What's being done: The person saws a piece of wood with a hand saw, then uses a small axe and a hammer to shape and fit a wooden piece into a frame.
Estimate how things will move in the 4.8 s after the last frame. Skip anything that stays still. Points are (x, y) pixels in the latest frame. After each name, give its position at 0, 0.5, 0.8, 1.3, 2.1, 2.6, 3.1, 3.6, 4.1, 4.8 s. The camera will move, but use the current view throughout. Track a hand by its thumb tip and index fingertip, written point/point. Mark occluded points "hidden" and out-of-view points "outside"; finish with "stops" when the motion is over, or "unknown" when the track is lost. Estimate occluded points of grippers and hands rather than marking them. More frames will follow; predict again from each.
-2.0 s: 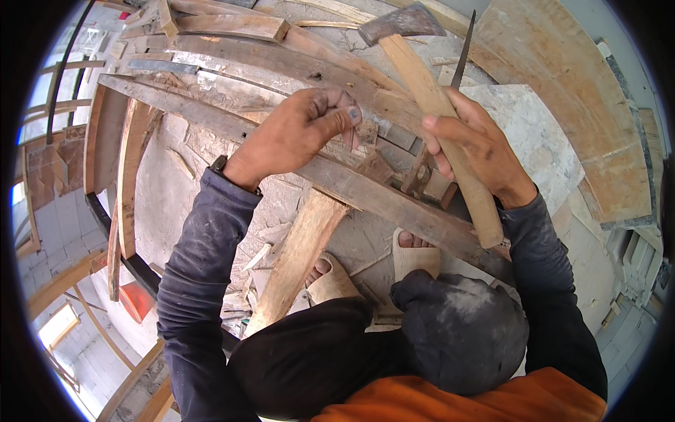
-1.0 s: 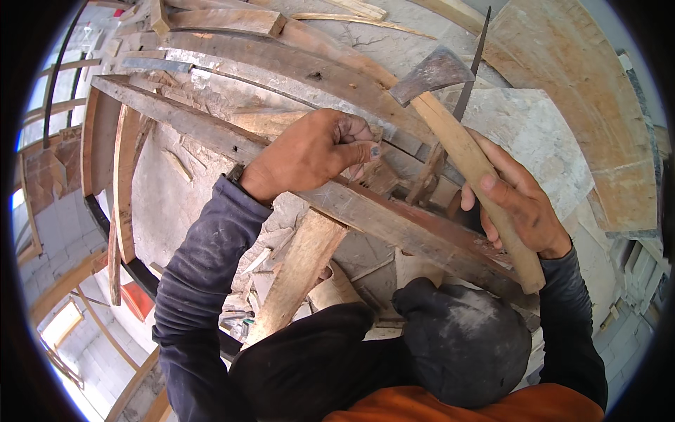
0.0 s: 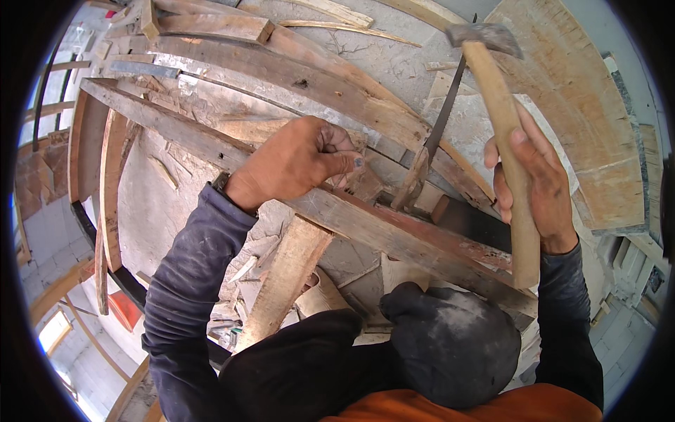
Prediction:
small axe with wooden handle: (504, 132) (482, 149) (475, 194) (499, 283) (469, 272) (439, 236) (440, 185) (466, 196) (492, 119) (496, 92)
left hand: (352, 164)/(340, 171) (273, 152)/(260, 164) (296, 222)/(274, 231) (329, 228)/(315, 237) (347, 182)/(330, 174) (345, 183)/(338, 188) (337, 179)/(325, 183) (314, 241)/(310, 230) (323, 238)/(324, 235) (320, 240)/(322, 241)
right hand: (506, 135)/(487, 108) (490, 161)/(477, 127) (489, 193)/(477, 171) (507, 292)/(492, 243) (467, 309)/(466, 274) (439, 294)/(452, 236) (438, 233)/(450, 190) (469, 253)/(476, 198) (487, 143)/(489, 123) (511, 98)/(503, 93)

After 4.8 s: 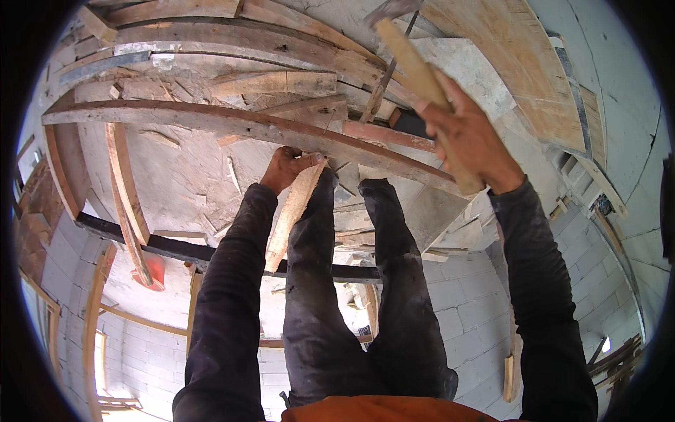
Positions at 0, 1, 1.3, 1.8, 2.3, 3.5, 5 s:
small axe with wooden handle: (424, 90) (456, 66) (387, 149) (377, 147) (376, 150) (443, 74) (492, 39)
right hand: (425, 109)/(433, 79) (442, 84)/(454, 57) (397, 158)/(401, 121) (390, 158)/(391, 121) (388, 150)/(395, 114) (437, 96)/(444, 74) (468, 61)/(461, 63)

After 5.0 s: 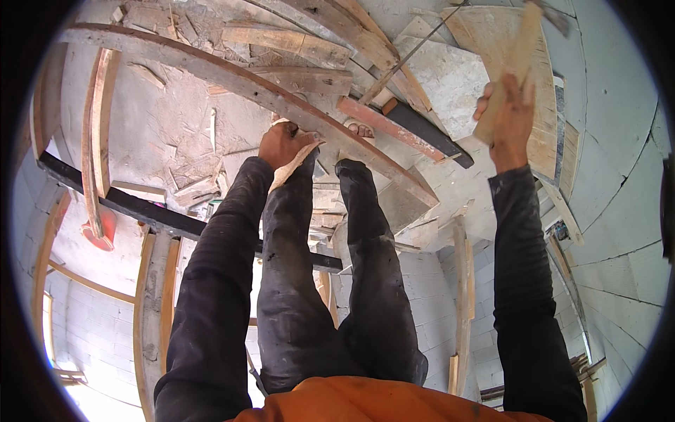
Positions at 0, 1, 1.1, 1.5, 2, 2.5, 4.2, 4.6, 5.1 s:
small axe with wooden handle: (515, 69) (516, 74) (498, 86) (508, 68) (450, 97) (529, 148) hidden (465, 249) (481, 233)
left hand: (312, 137)/(303, 131) (314, 141)/(304, 132) (315, 142)/(306, 133) (312, 142)/(301, 133) (315, 143)/(304, 135) (238, 158)/(239, 146) (288, 342)/(287, 323) (253, 325)/(250, 314) (360, 304)/(354, 297)
right hand: (490, 79)/(480, 78) (479, 88)/(472, 91) (477, 93)/(470, 96) (478, 78)/(474, 76) (437, 103)/(447, 94) (512, 167)/(525, 129) (483, 244)/(479, 225) (471, 270)/(480, 251) (479, 258)/(495, 225)

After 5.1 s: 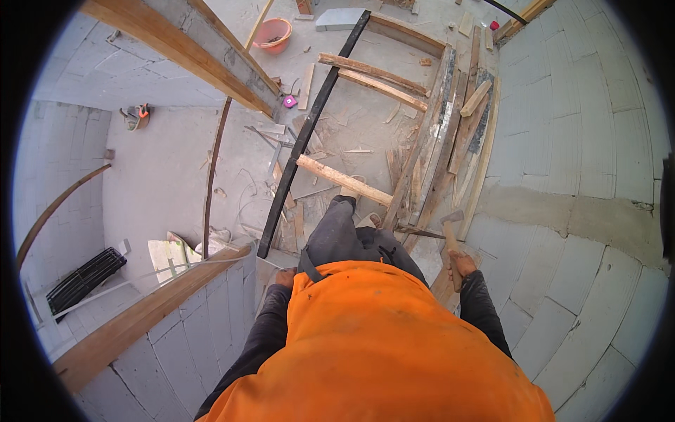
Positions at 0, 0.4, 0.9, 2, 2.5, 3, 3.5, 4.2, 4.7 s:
small axe with wooden handle: (452, 245) (429, 278) (434, 257) hidden hidden hidden hidden (438, 151) (404, 170)
long reddish-brown wooden batten: (374, 73) (374, 73) (374, 73) (374, 73) (374, 73) (374, 73) (374, 73) (382, 74) (437, 18)
left hand: (296, 274)/(293, 269) (296, 269)/(297, 273) (282, 261)/(282, 264) (260, 246)/(262, 249) (298, 152)/(291, 151) (331, 95)/(329, 96) (327, 63)/(316, 66) (327, 65)/(320, 73) (431, 5)/outside
right hand: (449, 250)/(450, 255) (427, 284)/(428, 288) (433, 272)/(434, 274) (421, 242)/(422, 243) (446, 164)/(444, 169) (474, 148)/(471, 151) (456, 204)/(455, 202) (440, 145)/(441, 167) (398, 170)/(391, 182)

